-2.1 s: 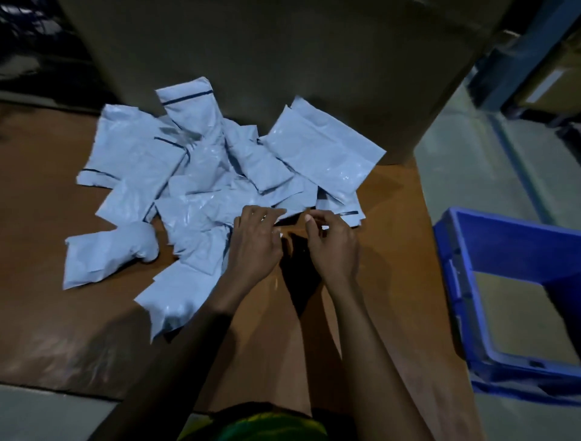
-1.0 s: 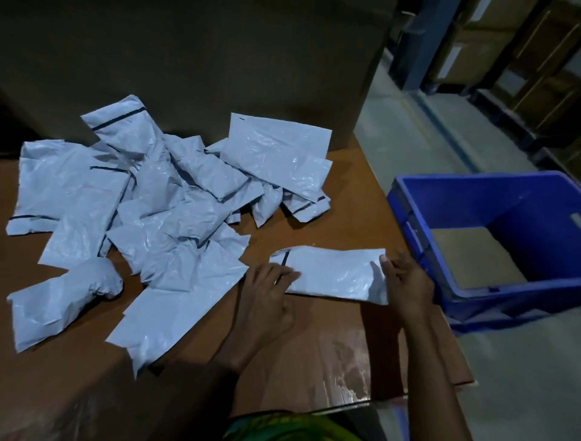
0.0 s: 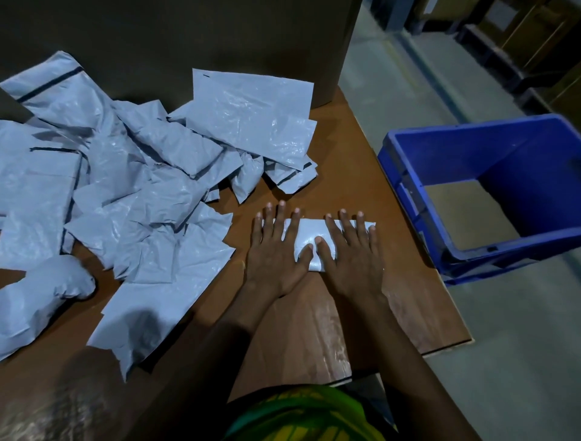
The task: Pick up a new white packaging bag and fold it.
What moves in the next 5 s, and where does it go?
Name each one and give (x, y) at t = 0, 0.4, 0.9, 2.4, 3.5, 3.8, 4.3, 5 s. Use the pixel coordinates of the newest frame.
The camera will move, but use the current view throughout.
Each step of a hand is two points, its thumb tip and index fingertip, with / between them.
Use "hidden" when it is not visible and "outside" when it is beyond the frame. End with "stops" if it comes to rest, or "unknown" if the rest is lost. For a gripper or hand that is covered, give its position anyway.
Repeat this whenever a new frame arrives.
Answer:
white plastic packaging bag: (318, 245) (317, 246) (320, 249) (321, 257) (321, 266) stops
left hand: (308, 244)/(293, 211) (307, 248)/(292, 214) (308, 245)/(296, 209) (295, 242)/(288, 223) (308, 271)/(300, 238) (310, 281)/(308, 252) (294, 297)/(304, 287) (311, 276)/(307, 240)
right hand: (323, 241)/(334, 217) (321, 244)/(333, 219) (324, 239)/(333, 214) (383, 237)/(375, 229) (318, 265)/(326, 236) (346, 274)/(348, 258) (321, 293)/(321, 284) (329, 277)/(336, 247)

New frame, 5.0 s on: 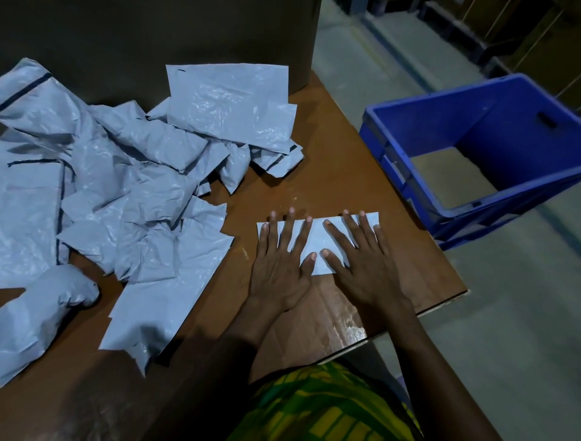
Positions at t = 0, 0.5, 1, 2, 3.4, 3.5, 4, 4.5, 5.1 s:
left hand: (312, 254)/(304, 219) (316, 251)/(304, 217) (296, 261)/(297, 251) (321, 248)/(310, 213) (310, 247)/(309, 234) (304, 250)/(300, 241) (273, 266)/(273, 256) (304, 242)/(293, 210) (305, 244)/(297, 213)
right hand: (330, 251)/(333, 222) (328, 249)/(329, 222) (339, 259)/(338, 253) (334, 239)/(334, 214) (348, 249)/(346, 237) (346, 252)/(346, 237) (306, 257)/(306, 244) (312, 233)/(315, 214) (312, 237)/(317, 206)

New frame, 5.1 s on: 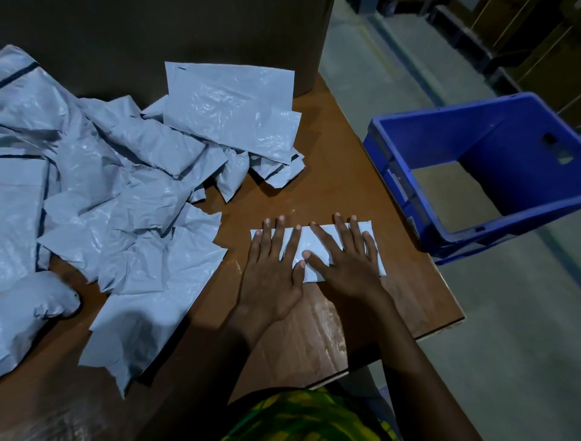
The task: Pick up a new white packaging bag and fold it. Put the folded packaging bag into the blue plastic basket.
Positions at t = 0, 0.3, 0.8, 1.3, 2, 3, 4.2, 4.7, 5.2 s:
white plastic packaging bag: (315, 253) (316, 255) (315, 255) (318, 258) (321, 255) (415, 166) (412, 206) (412, 209) (412, 212)
left hand: (301, 260)/(295, 226) (302, 261)/(291, 227) (298, 264)/(290, 231) (295, 261)/(288, 233) (302, 258)/(301, 230) (367, 142)/(378, 129) (400, 170)/(401, 165) unknown
right hand: (309, 253)/(316, 220) (313, 257)/(322, 228) (313, 262)/(328, 227) (351, 258)/(359, 235) (340, 276)/(346, 257) (453, 161)/(454, 155) (430, 198)/(428, 197) unknown

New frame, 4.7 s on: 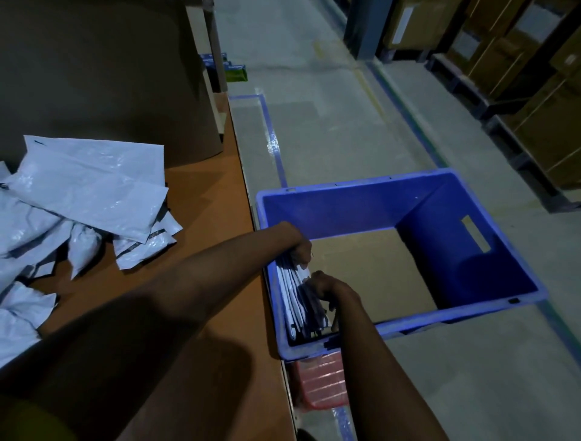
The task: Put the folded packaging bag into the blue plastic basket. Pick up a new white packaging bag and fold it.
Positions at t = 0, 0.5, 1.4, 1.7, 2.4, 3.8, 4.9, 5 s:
white plastic packaging bag: (89, 193) (89, 193) (89, 193) (96, 194) (115, 248) (176, 311) (161, 319) (165, 318)

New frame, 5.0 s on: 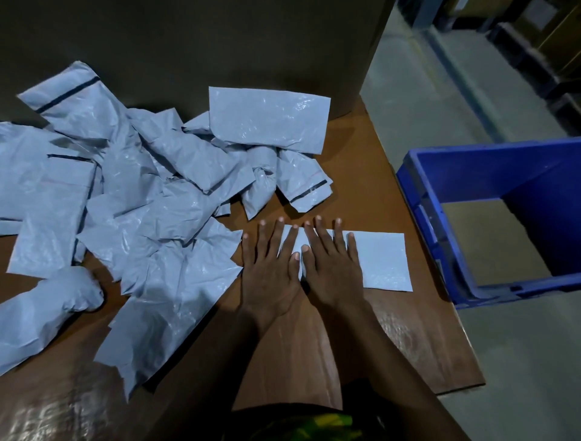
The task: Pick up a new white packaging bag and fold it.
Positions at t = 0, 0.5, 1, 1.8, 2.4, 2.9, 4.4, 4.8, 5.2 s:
white plastic packaging bag: (338, 259) (336, 261) (342, 261) (343, 264) (347, 265) (345, 267) (349, 265) stops
left hand: (293, 253)/(291, 225) (293, 254)/(289, 226) (323, 253)/(323, 223) (321, 255)/(322, 240) (312, 263)/(315, 251) (307, 276)/(314, 259) (345, 283)/(348, 274) (334, 279)/(338, 272) (339, 286)/(337, 280)
right hand: (304, 248)/(310, 222) (326, 255)/(337, 227) (344, 252)/(356, 227) (347, 260)/(354, 238) (333, 262)/(338, 254) (361, 262)/(362, 248) (385, 293)/(377, 279) (377, 288)/(371, 280) (364, 288)/(356, 279)

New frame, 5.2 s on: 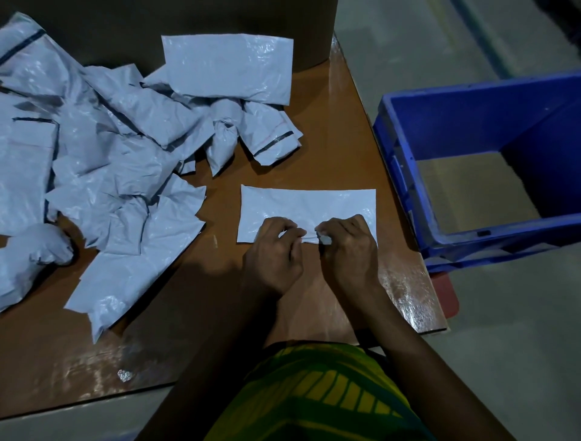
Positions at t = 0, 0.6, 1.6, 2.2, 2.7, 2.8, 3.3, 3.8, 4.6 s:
left hand: (299, 236)/(300, 232) (302, 226)/(307, 215) (319, 219)/(320, 203) (300, 229)/(304, 210) (283, 235)/(289, 223) (267, 232)/(271, 222) (238, 226)/(246, 213) (269, 215)/(270, 190) (283, 210)/(275, 179)
right hand: (330, 240)/(321, 231) (335, 228)/(334, 224) (334, 211)/(336, 198) (333, 236)/(335, 222) (310, 238)/(309, 224) (310, 240)/(308, 226) (281, 232)/(278, 220) (284, 220)/(288, 193) (312, 208)/(329, 178)

